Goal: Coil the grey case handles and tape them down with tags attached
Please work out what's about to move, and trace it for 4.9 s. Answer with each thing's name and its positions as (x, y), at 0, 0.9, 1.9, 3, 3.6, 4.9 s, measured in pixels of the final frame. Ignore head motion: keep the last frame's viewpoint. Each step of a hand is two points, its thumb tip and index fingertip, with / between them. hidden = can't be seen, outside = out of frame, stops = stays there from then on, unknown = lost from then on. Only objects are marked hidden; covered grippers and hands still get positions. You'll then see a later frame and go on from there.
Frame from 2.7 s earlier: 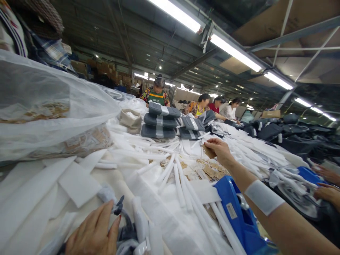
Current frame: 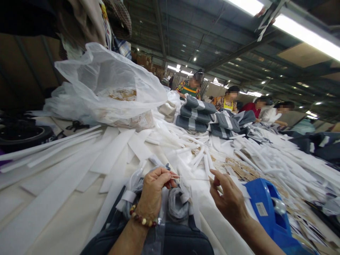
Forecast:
brown card tag with white string: (217, 186) (212, 189) (212, 209) (183, 228) (200, 220) hidden
left hand: (172, 175)/(176, 178) (173, 175)/(176, 178) (171, 187)/(172, 193) (161, 184)/(161, 190) (161, 179)/(159, 185) (163, 185)/(169, 172)
right hand: (215, 182)/(210, 174) (214, 193)/(212, 185) (199, 210)/(214, 210) (186, 251)/(176, 205) (207, 227)/(205, 221) (179, 160)/(179, 167)

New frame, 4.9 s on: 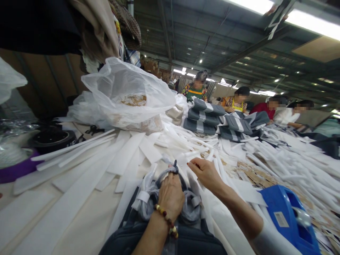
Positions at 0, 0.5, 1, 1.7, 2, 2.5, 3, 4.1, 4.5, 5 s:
brown card tag with white string: hidden hidden hidden hidden hidden (209, 193) (183, 183) (186, 170) (181, 176) (182, 177)
left hand: (174, 187)/(179, 174) (175, 176)/(179, 182) (175, 178)/(180, 182) (176, 180)/(178, 183) (178, 176)/(180, 181) (181, 176)/(181, 177) (179, 177)/(178, 166) (176, 166)/(171, 161) (182, 178)/(178, 163) (179, 176)/(180, 168)
right hand: (190, 163)/(190, 170) (180, 176)/(176, 175) (181, 175)/(178, 176) (187, 178)/(184, 177) (189, 183)/(188, 179) (195, 183)/(185, 175) (191, 196)/(186, 183) (188, 173)/(186, 178) (185, 178)/(180, 182) (186, 180)/(178, 177)

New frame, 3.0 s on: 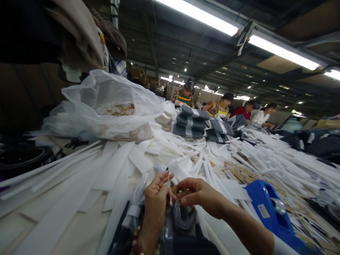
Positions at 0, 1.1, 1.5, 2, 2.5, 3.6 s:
brown card tag with white string: (175, 191) (178, 177) (173, 184) (174, 185) (181, 187) (175, 174)
left hand: (171, 185)/(170, 174) (167, 175)/(162, 170) (174, 186)/(170, 171) (171, 185)/(172, 176) (170, 181)/(167, 177) unknown
right hand: (184, 203)/(178, 190) (180, 180)/(178, 186) (177, 186)/(173, 191) (178, 187)/(170, 185) (182, 180)/(184, 186) (178, 174)/(180, 183)

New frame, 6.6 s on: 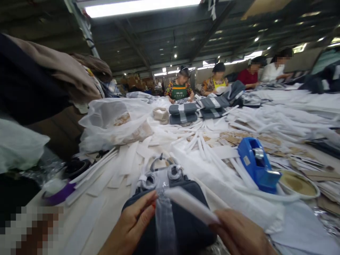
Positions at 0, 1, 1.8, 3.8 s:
grey case with coiled handles: (165, 216) (185, 198) (185, 202) (158, 215)
white foam strip: (194, 206) (232, 198) (232, 201) (196, 177)
left hand: (154, 211)/(160, 195) (187, 208)/(199, 203) (176, 195)/(201, 191) (124, 218)/(129, 209)
right hand: (212, 224)/(208, 225) (238, 211)/(232, 219) (233, 211)/(227, 216) (188, 191)/(187, 188)

